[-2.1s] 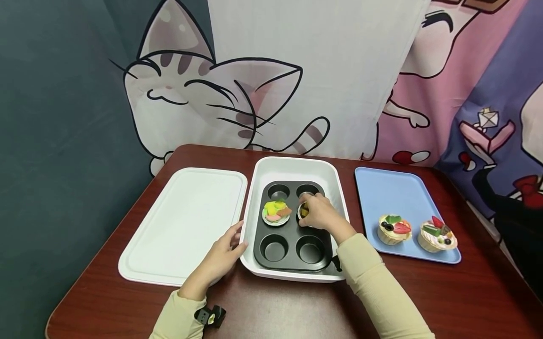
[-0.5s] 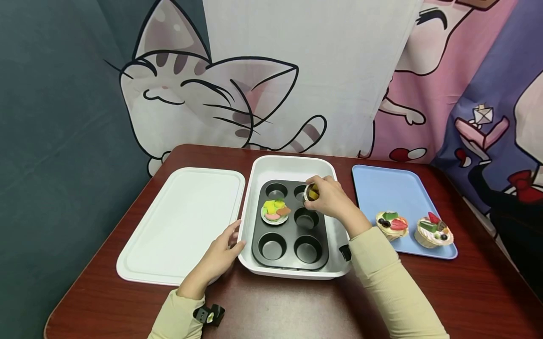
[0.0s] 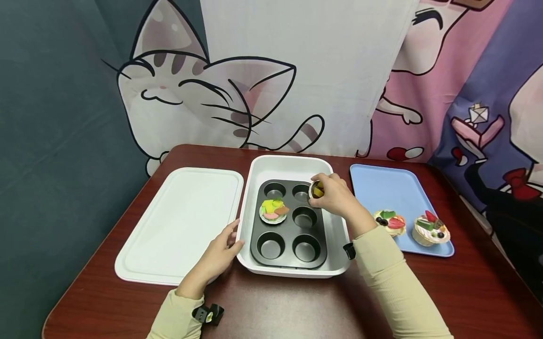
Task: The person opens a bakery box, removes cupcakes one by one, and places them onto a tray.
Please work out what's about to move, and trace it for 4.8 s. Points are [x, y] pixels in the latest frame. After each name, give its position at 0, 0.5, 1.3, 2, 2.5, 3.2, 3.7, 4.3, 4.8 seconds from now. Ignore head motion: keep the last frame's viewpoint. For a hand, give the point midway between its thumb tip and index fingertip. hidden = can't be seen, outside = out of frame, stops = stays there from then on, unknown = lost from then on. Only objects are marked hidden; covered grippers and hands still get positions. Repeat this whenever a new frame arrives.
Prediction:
chocolate cupcake with yellow fruit topping: [318, 192] [324, 193] [342, 194] [359, 194] [372, 197] [384, 196] [394, 197] [403, 193] [407, 194]
right hand: [311, 191] [317, 190] [337, 190] [353, 191] [366, 191] [379, 190] [388, 189] [398, 186] [404, 189]

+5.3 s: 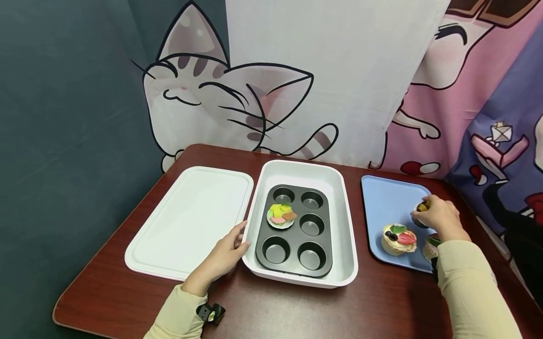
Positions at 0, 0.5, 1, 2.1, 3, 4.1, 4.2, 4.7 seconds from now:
right hand: [420, 208] [420, 211] [422, 199] [386, 180] [364, 176] [335, 182] [333, 183] [317, 185]

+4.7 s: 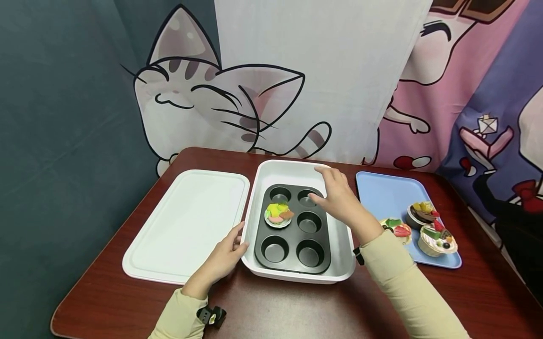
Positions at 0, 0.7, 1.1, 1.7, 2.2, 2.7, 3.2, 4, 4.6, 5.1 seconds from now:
white-frosted cupcake with green, yellow and pink toppings: [278, 216] [278, 216] [278, 216] [276, 215] [275, 214] [272, 199] [285, 199] [304, 193] [328, 186] [346, 185]
right hand: [313, 182] [283, 190] [272, 201] [267, 217] [268, 215] [265, 200] [279, 199] [298, 192] [322, 184] [341, 181]

